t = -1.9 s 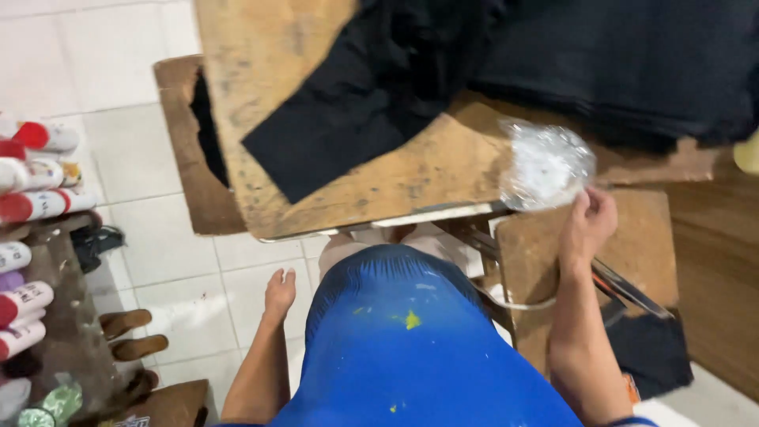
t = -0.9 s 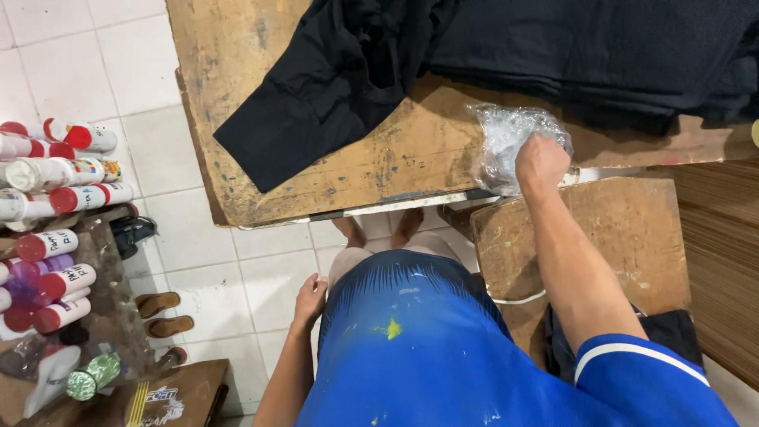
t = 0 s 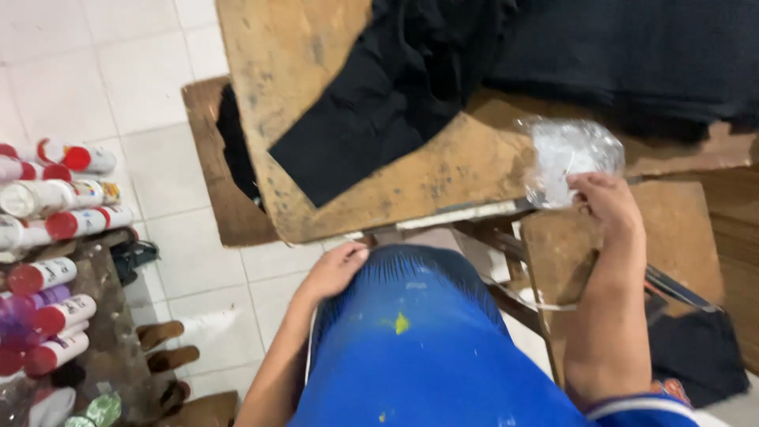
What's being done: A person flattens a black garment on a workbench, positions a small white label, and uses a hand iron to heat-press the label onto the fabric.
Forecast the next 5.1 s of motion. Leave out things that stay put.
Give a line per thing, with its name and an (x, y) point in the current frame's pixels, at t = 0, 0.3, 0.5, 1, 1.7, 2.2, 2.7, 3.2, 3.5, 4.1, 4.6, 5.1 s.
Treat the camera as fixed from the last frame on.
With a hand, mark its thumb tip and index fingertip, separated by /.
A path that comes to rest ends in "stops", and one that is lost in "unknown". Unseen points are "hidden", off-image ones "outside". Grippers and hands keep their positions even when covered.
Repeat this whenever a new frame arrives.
small printed transfer label: (578, 170) (436, 176) (369, 191) (330, 179) (320, 156) (318, 161) (313, 164) stops
left hand: (365, 251)/(368, 247) (368, 217)/(366, 199) (364, 201)/(363, 194) (315, 186)/(312, 176) (328, 184)/(294, 154) (329, 185)/(295, 155) (329, 186)/(295, 156) (330, 187)/(297, 157) (329, 187)/(298, 155) (327, 185)/(295, 156) (300, 161)/(281, 153) (320, 184)/(292, 151)
right hand: (566, 176)/(567, 182) (445, 174)/(445, 175) (375, 184)/(377, 185) (346, 186)/(346, 183) (331, 159)/(332, 157) (330, 167)/(330, 161) (326, 168)/(326, 166) (318, 167)/(318, 167) stops

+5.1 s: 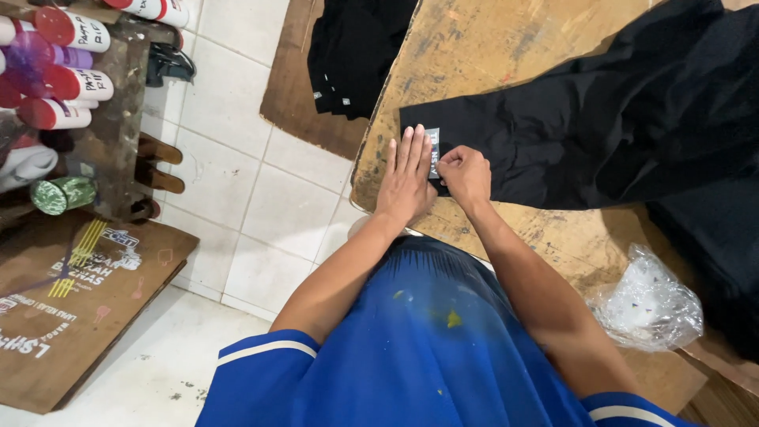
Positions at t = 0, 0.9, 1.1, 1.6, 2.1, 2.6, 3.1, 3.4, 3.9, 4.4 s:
left hand: (428, 182)/(430, 137) (433, 191)/(426, 142) (434, 191)/(427, 141) (433, 190)/(426, 141) (433, 189)/(427, 140) (434, 188)/(428, 139) (409, 188)/(416, 158) (425, 197)/(433, 161) stops
right hand: (441, 167)/(441, 166) (442, 168)/(441, 166) (442, 168)/(442, 165) (442, 167)/(442, 164) (442, 167)/(443, 164) (442, 167)/(443, 164) (444, 167)/(444, 165) (445, 167)/(444, 164) (455, 141)/(446, 117) (457, 130)/(456, 123)

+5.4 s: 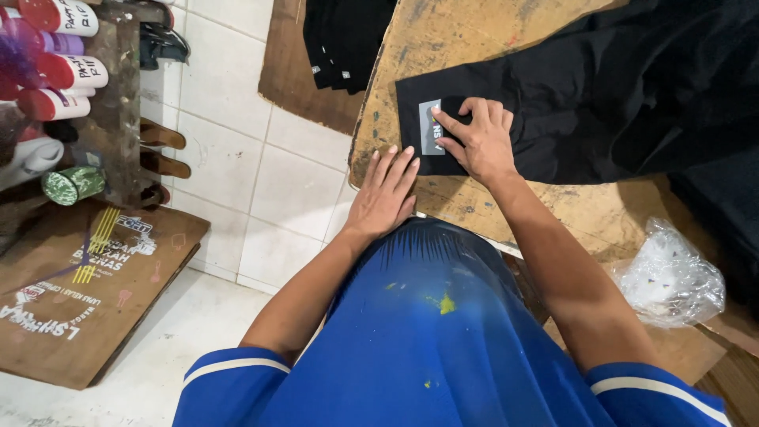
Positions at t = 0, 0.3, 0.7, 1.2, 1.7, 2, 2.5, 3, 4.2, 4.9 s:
left hand: (414, 195)/(419, 159) (427, 186)/(432, 151) (427, 187)/(432, 151) (426, 187)/(428, 150) (426, 187)/(428, 151) (426, 187)/(428, 150) (427, 186)/(427, 150) (426, 187)/(428, 151) (408, 161)/(421, 127) (384, 160)/(388, 127)

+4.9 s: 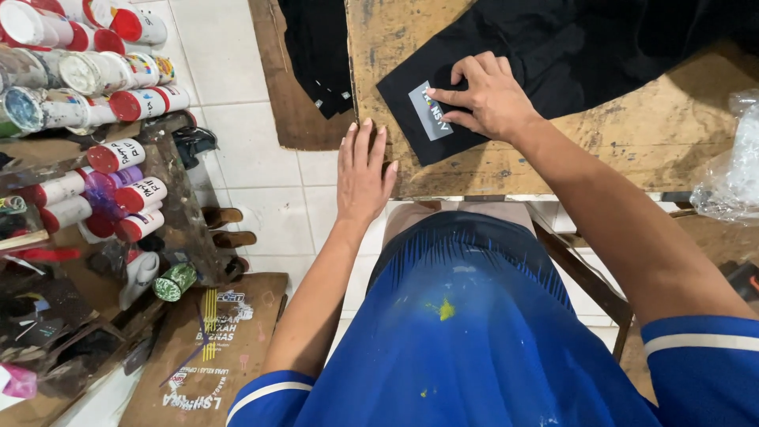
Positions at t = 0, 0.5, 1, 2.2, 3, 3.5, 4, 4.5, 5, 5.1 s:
clothes iron: (745, 282) (745, 282) (745, 282) (745, 282) (745, 282) outside outside (556, 213) (469, 171) (467, 170)
left hand: (395, 160)/(385, 128) (393, 154)/(384, 122) (394, 143)/(388, 111) (421, 156)/(427, 120) (427, 160)/(430, 122) (428, 165)/(432, 127) (426, 164)/(429, 124) stops
right hand: (447, 115)/(432, 91) (448, 115)/(430, 92) (447, 116)/(432, 92) (446, 115)/(431, 91) (577, 272)/(578, 266) (745, 324)/(754, 337) outside (562, 209)/(581, 210) (470, 168)/(504, 168) (468, 166)/(503, 166)

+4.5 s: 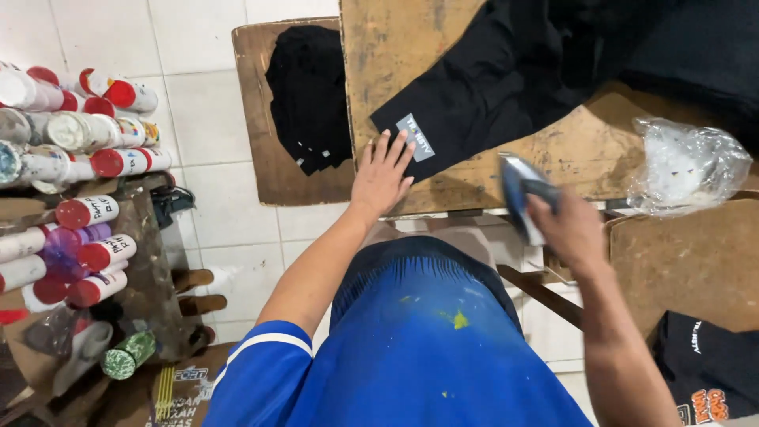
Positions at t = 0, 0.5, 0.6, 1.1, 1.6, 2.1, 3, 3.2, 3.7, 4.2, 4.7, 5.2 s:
clothes iron: (528, 199) (453, 173) (451, 172) (449, 166) (441, 151) (440, 148) (439, 132) (438, 133) (435, 135) (433, 131) (436, 132) (448, 149)
left hand: (411, 179)/(413, 144) (410, 178)/(413, 143) (410, 178)/(413, 143) (410, 176)/(413, 140) (410, 175)/(412, 140) (411, 176)/(412, 140) (412, 173)/(411, 138) (411, 174)/(409, 139) (408, 171)/(404, 142) (400, 157)/(392, 128) (400, 159)/(399, 129) (401, 160)/(399, 129)
right hand: (531, 200)/(545, 203) (452, 177)/(479, 178) (450, 175)/(477, 176) (446, 175)/(474, 176) (441, 162)/(469, 163) (441, 157)/(468, 157) (438, 146)/(464, 142) (439, 145)/(464, 141) (438, 147)/(463, 143) (434, 146)/(460, 141) (436, 150)/(461, 145) (446, 167)/(471, 163)

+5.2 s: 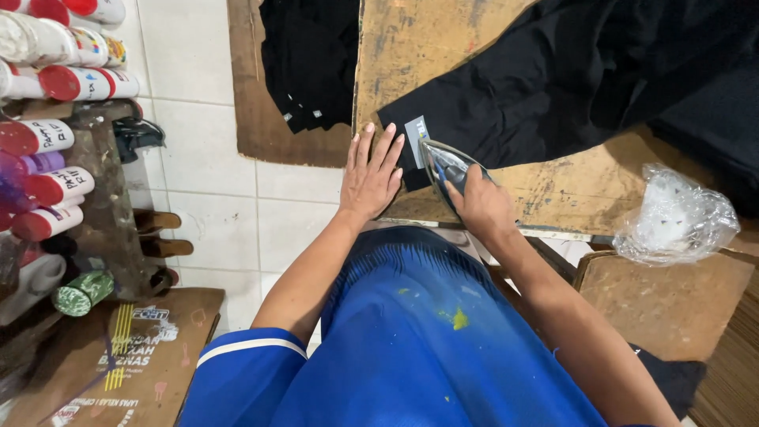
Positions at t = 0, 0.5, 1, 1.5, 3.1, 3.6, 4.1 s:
clothes iron: (453, 174) (455, 171) (459, 187) (458, 188) (656, 339) hidden hidden
black long-sleeved garment: (563, 76) (563, 76) (563, 76) (563, 76) (563, 76) (596, 57) (574, 49)
left hand: (400, 168)/(404, 136) (401, 167)/(404, 135) (402, 167)/(404, 135) (402, 172)/(402, 139) (392, 150)/(389, 147) stops
right hand: (446, 184)/(472, 183) (447, 186)/(471, 170) (447, 198)/(478, 198) (450, 202)/(476, 201) (649, 367)/(640, 370) (589, 136)/(598, 120) (581, 97)/(592, 97)

